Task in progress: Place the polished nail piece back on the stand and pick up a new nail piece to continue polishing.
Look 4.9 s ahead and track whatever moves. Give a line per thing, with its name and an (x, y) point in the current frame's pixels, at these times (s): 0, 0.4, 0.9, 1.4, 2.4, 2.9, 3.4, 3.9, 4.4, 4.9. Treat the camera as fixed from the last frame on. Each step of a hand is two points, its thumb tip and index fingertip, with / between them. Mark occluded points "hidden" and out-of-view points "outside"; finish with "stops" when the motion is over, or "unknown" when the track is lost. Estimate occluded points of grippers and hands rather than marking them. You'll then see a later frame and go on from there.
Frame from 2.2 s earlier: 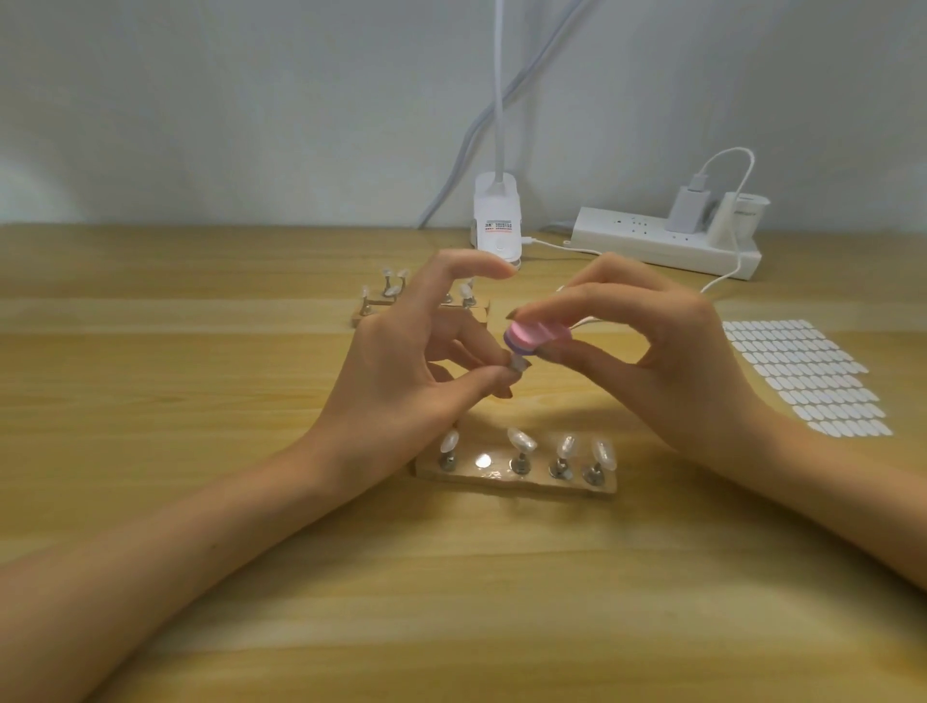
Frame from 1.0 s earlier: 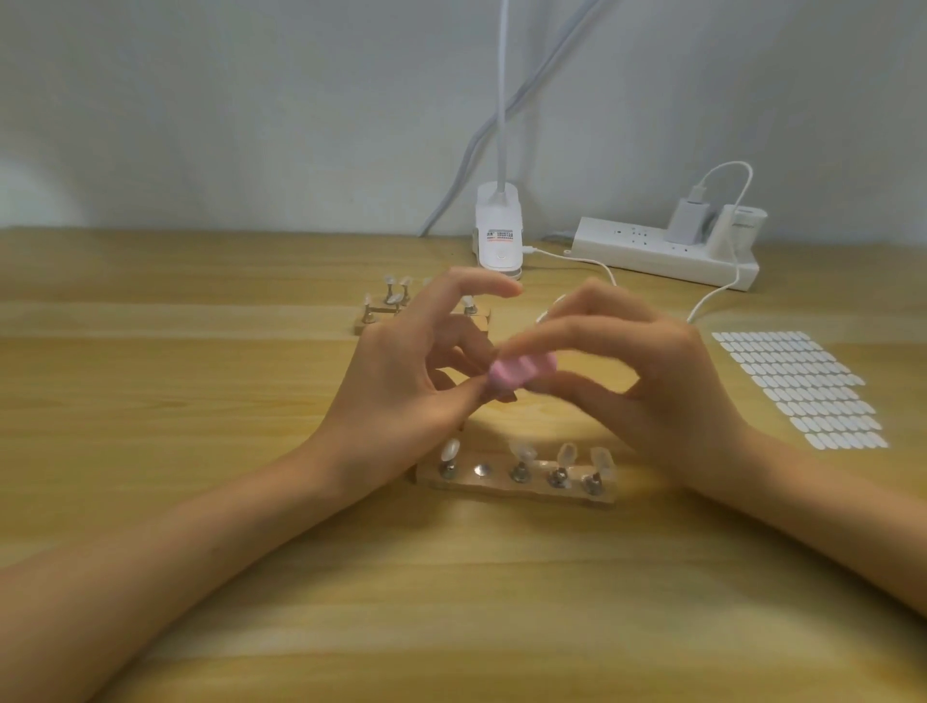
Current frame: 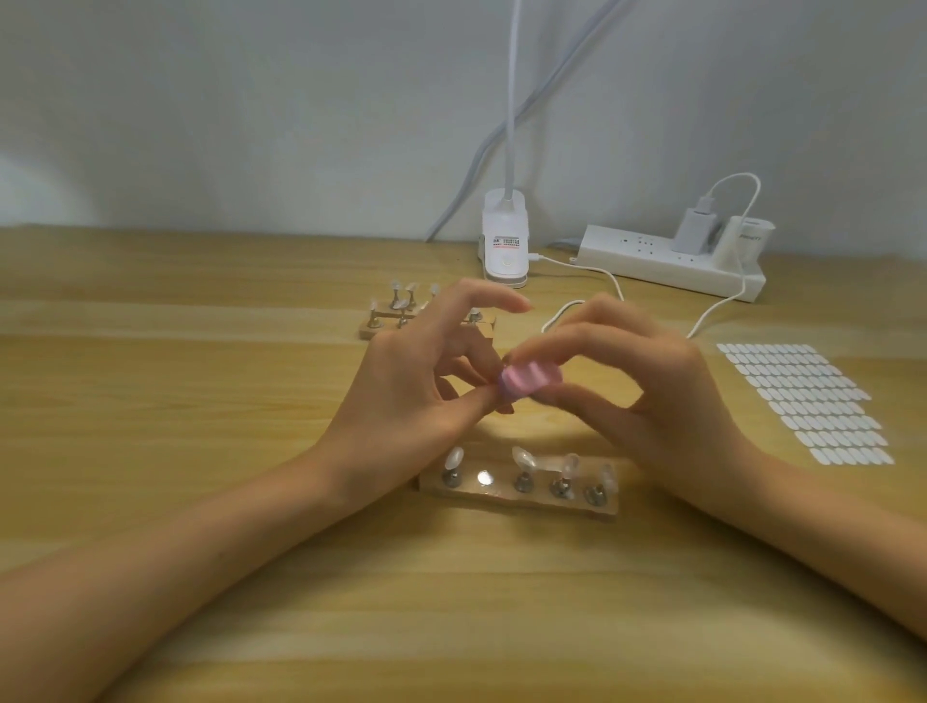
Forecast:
pink and purple nail buffer: (530, 378) (560, 347) (559, 357) (554, 362) (568, 360) (559, 372) (555, 375) (559, 371) (562, 368) (545, 364)
clear nail tip on metal peg: (500, 393) (522, 384) (522, 384) (521, 388) (509, 434) (492, 469) (482, 465) stops
clear nail tip on metal peg: (524, 468) (524, 468) (524, 468) (524, 468) (524, 468) (524, 468) (521, 466) (534, 463) (472, 329) (512, 374)
left hand: (524, 383)/(518, 306) (522, 388)/(521, 302) (517, 389)/(520, 301) (520, 390)/(523, 307) (535, 441)/(553, 283) (499, 464)/(518, 335) (530, 482)/(543, 351) (553, 449)/(598, 328) (486, 341)/(463, 277) (517, 381)/(508, 288)
right hand: (534, 380)/(520, 353) (552, 366)/(539, 330) (545, 373)/(539, 337) (543, 371)/(537, 338) (569, 375)/(559, 354) (565, 382)/(547, 361) (558, 383)/(545, 364) (555, 365)/(551, 352) (563, 377)/(548, 351) (548, 373)/(534, 347)

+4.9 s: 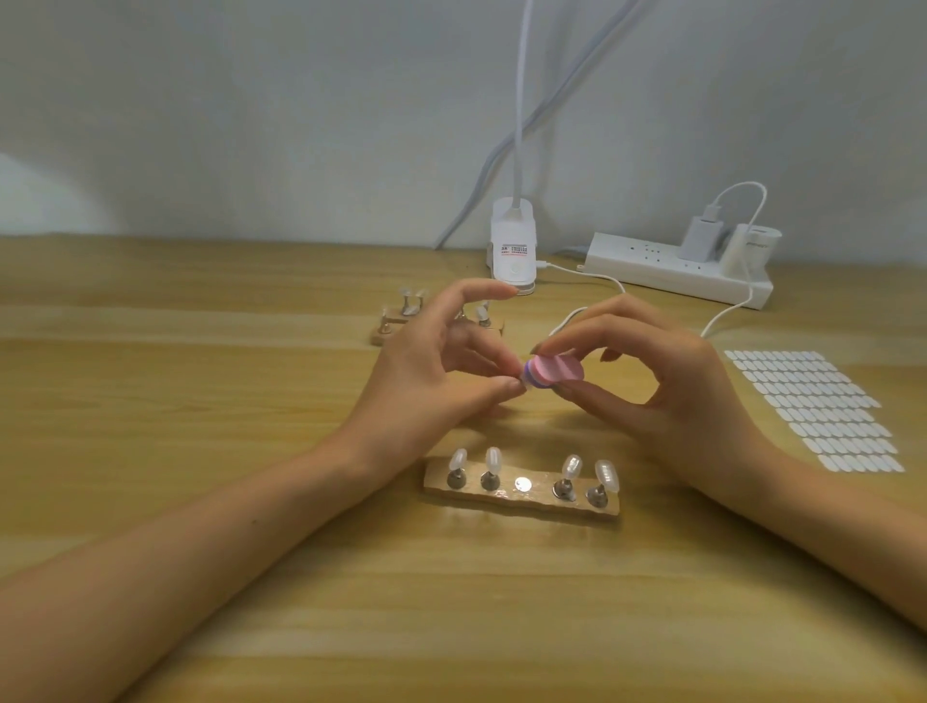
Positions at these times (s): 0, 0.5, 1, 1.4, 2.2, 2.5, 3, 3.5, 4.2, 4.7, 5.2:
pink and purple nail buffer: (553, 370) (551, 369) (542, 389) (560, 363) (549, 372) (560, 358) (562, 359) (540, 379) (552, 359) (553, 363) (570, 360)
left hand: (526, 387)/(517, 295) (539, 389)/(515, 314) (549, 389)/(518, 321) (540, 389)/(516, 320) (551, 380)/(516, 323) (542, 383)/(517, 323) (537, 381)/(513, 324) (553, 377)/(517, 326) (549, 380)/(520, 328) (547, 383)/(514, 330) (536, 373)/(511, 320)
right hand: (556, 379)/(542, 354) (547, 381)/(537, 355) (544, 385)/(534, 360) (556, 374)/(546, 345) (550, 382)/(537, 351) (558, 372)/(548, 344) (563, 365)/(552, 342) (546, 379)/(538, 355) (550, 374)/(540, 347) (547, 374)/(537, 346) (571, 369)/(563, 342)

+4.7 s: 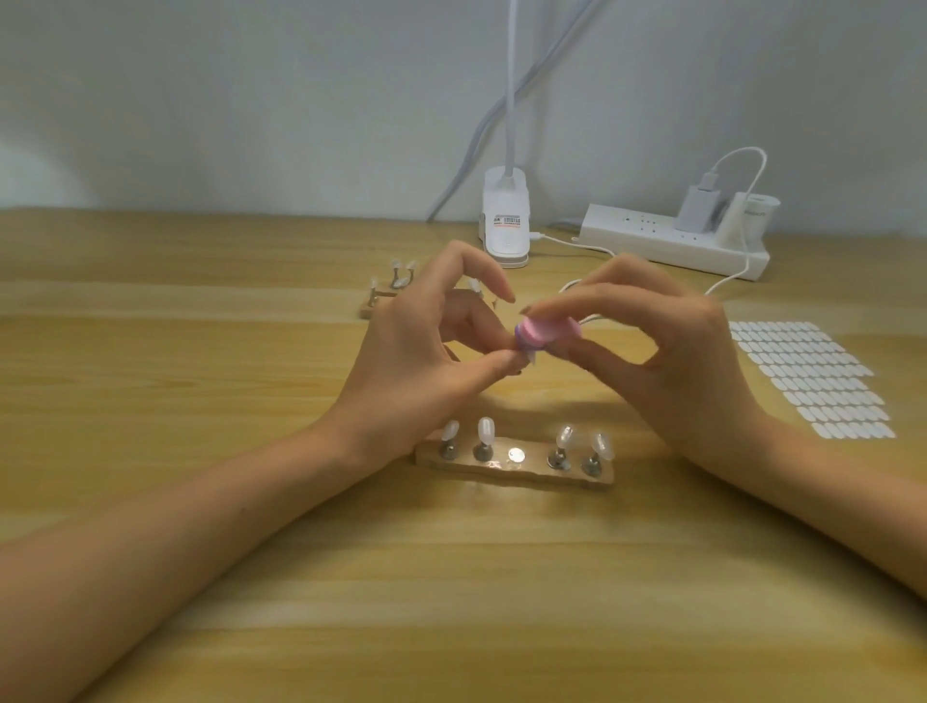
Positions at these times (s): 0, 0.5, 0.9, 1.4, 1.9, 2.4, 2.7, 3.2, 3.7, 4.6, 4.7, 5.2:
pink and purple nail buffer: (547, 332) (564, 329) (544, 339) (546, 330) (564, 313) (554, 323) (539, 348) (530, 353) (542, 325) (551, 318) (547, 333) (555, 323)
left hand: (540, 353)/(507, 298) (529, 342)/(504, 287) (534, 350)/(506, 279) (542, 348)/(503, 289) (537, 354)/(510, 290) (534, 342)/(510, 278) (541, 342)/(505, 284) (543, 342)/(505, 282) (537, 345)/(507, 281) (535, 354)/(524, 256) (537, 360)/(531, 257) (532, 346)/(509, 260)
right hand: (541, 343)/(531, 315) (566, 337)/(558, 310) (549, 345)/(538, 320) (545, 343)/(534, 315) (561, 326)/(554, 294) (552, 336)/(539, 301) (544, 347)/(529, 316) (539, 349)/(525, 318) (546, 343)/(530, 307) (550, 336)/(537, 301) (549, 341)/(535, 310) (559, 333)/(547, 295)

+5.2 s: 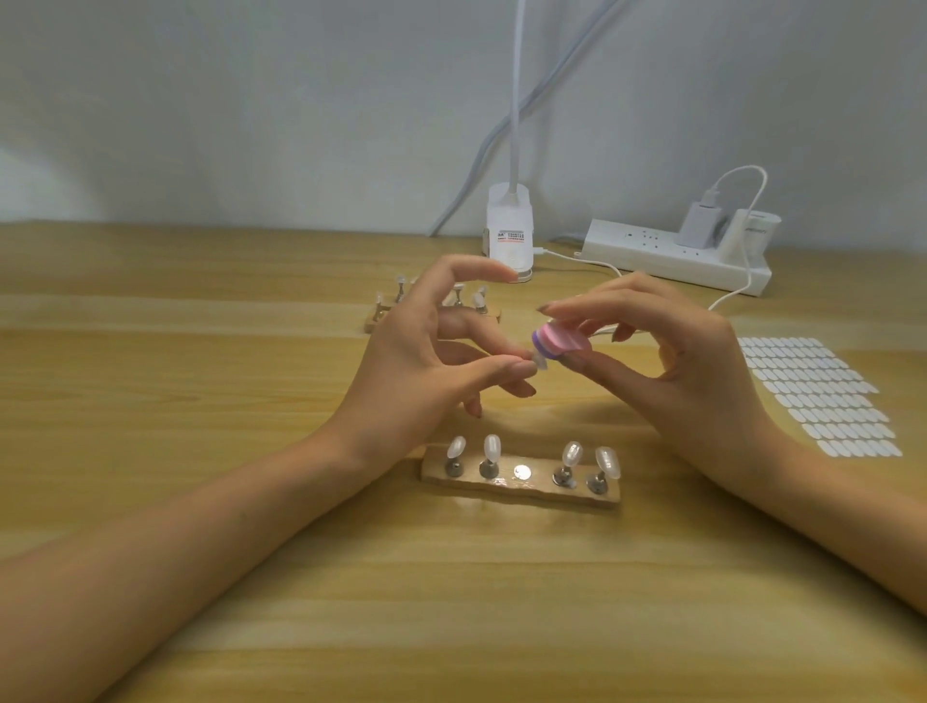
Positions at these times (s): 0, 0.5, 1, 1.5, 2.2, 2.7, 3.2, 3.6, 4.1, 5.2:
pink and purple nail buffer: (561, 341) (544, 360) (555, 346) (564, 330) (548, 355) (549, 350) (560, 334) (548, 355) (553, 341) (568, 349)
left hand: (537, 363)/(514, 277) (538, 361)/(510, 297) (534, 364)/(505, 307) (537, 361)/(503, 310) (539, 358)/(499, 314) (536, 360)/(498, 318) (537, 359)/(495, 317) (538, 358)/(491, 317) (536, 357)/(491, 321) (527, 362)/(496, 311)
right hand: (565, 350)/(552, 313) (548, 363)/(533, 333) (556, 358)/(542, 329) (557, 352)/(545, 314) (551, 355)/(538, 322) (553, 355)/(539, 323) (558, 348)/(544, 318) (551, 355)/(537, 321) (556, 350)/(542, 317) (564, 360)/(554, 326)

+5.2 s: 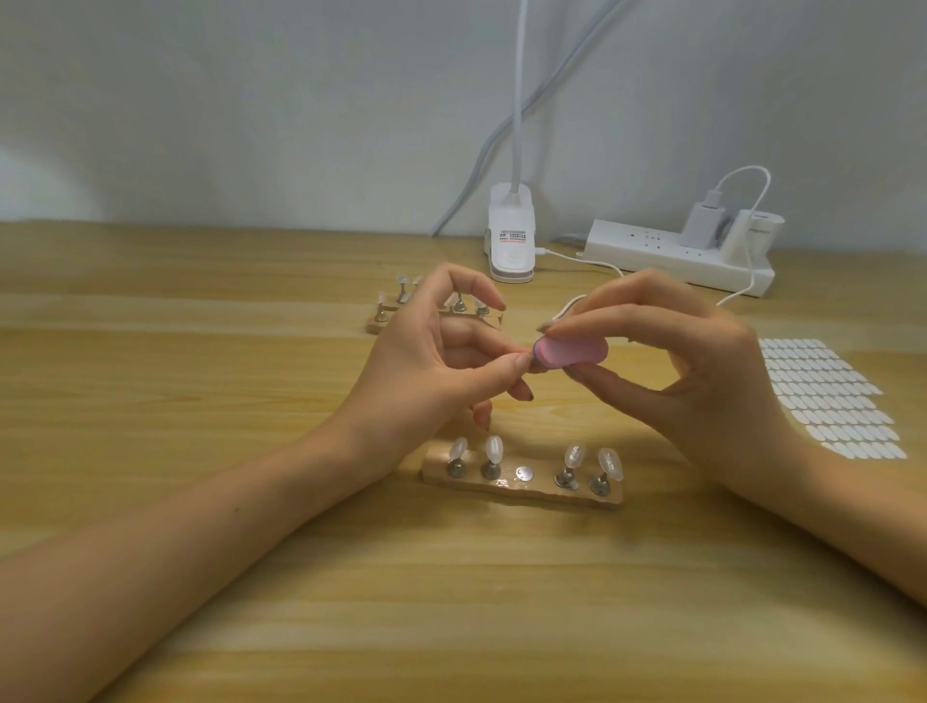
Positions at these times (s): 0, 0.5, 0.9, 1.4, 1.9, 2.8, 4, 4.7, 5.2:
pink and purple nail buffer: (571, 349) (574, 347) (582, 342) (554, 362) (551, 366) (559, 354) (557, 371) (601, 340) (601, 335)
clear nail tip on metal peg: (492, 458) (492, 458) (492, 458) (492, 458) (492, 458) (492, 458) (492, 458) (492, 458) (474, 446)
clear nail tip on metal peg: (533, 359) (532, 357) (540, 352) (522, 369) (524, 370) (527, 372) (521, 380) (540, 473) (515, 453)
clear nail tip on metal peg: (571, 465) (571, 465) (571, 465) (571, 465) (571, 465) (571, 465) (571, 465) (571, 465) (549, 454)
wooden five-slot nail stand: (523, 478) (523, 478) (523, 478) (523, 478) (523, 478) (523, 478) (523, 478) (523, 478) (505, 469)
left hand: (530, 362)/(499, 310) (528, 363)/(488, 317) (534, 356)/(508, 309) (543, 370)/(502, 312) (545, 369)/(488, 323) (545, 371)/(489, 326) (550, 373)/(496, 329) (552, 469)/(578, 384) (532, 457)/(558, 381)
right hand: (566, 360)/(557, 326) (565, 364)/(559, 331) (579, 354)/(568, 325) (554, 369)/(543, 341) (548, 371)/(540, 348) (555, 365)/(544, 337) (555, 373)/(540, 346) (604, 353)/(591, 326) (605, 349)/(593, 320)

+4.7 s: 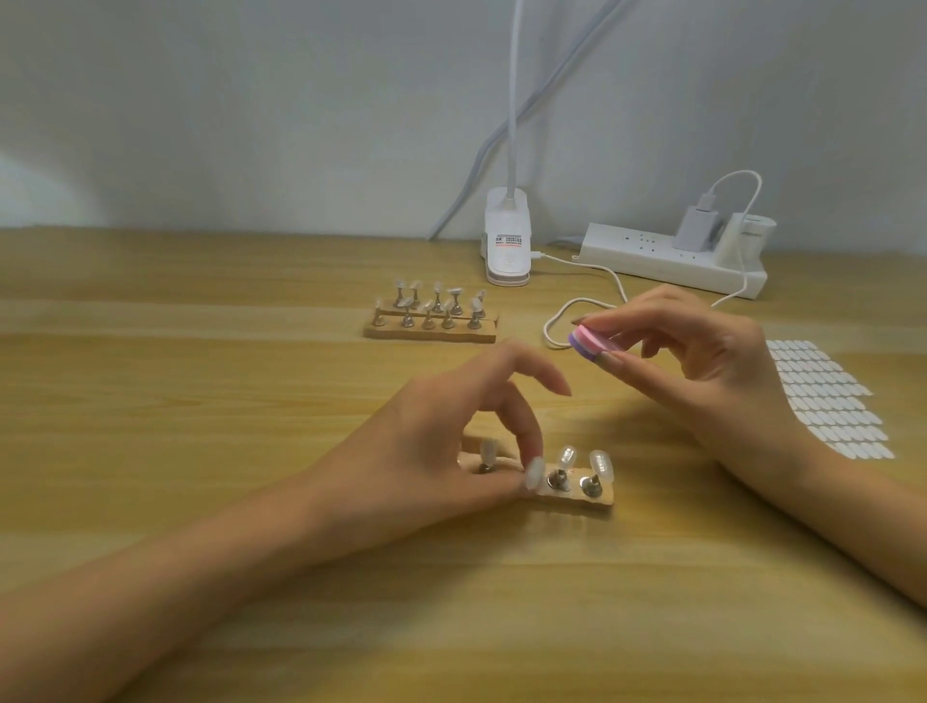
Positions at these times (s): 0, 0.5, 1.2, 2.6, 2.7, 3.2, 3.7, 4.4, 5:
pink and purple nail buffer: (592, 344) (593, 339) (588, 337) (548, 352) (557, 335) (533, 369) (539, 354) stops
clear nail tip on metal peg: (487, 457) (468, 448) hidden (470, 451) stops
clear nail tip on metal peg: (533, 474) (509, 454) hidden (507, 454) stops
clear nail tip on metal peg: (563, 467) (542, 455) (557, 407) (525, 374) stops
wooden five-slot nail stand: (517, 480) (499, 470) stops
left hand: (545, 470)/(569, 386) (525, 458)/(550, 384) (564, 404)/(575, 295) (535, 381)/(506, 329) (533, 375)/(504, 325) (536, 368)/(498, 325) (529, 372)/(497, 330) stops
right hand: (595, 356)/(583, 330) (596, 352)/(586, 324) (587, 345)/(582, 322) (550, 359)/(543, 333) (550, 353)/(545, 328) (540, 371)/(527, 341) (543, 367)/(530, 336) stops

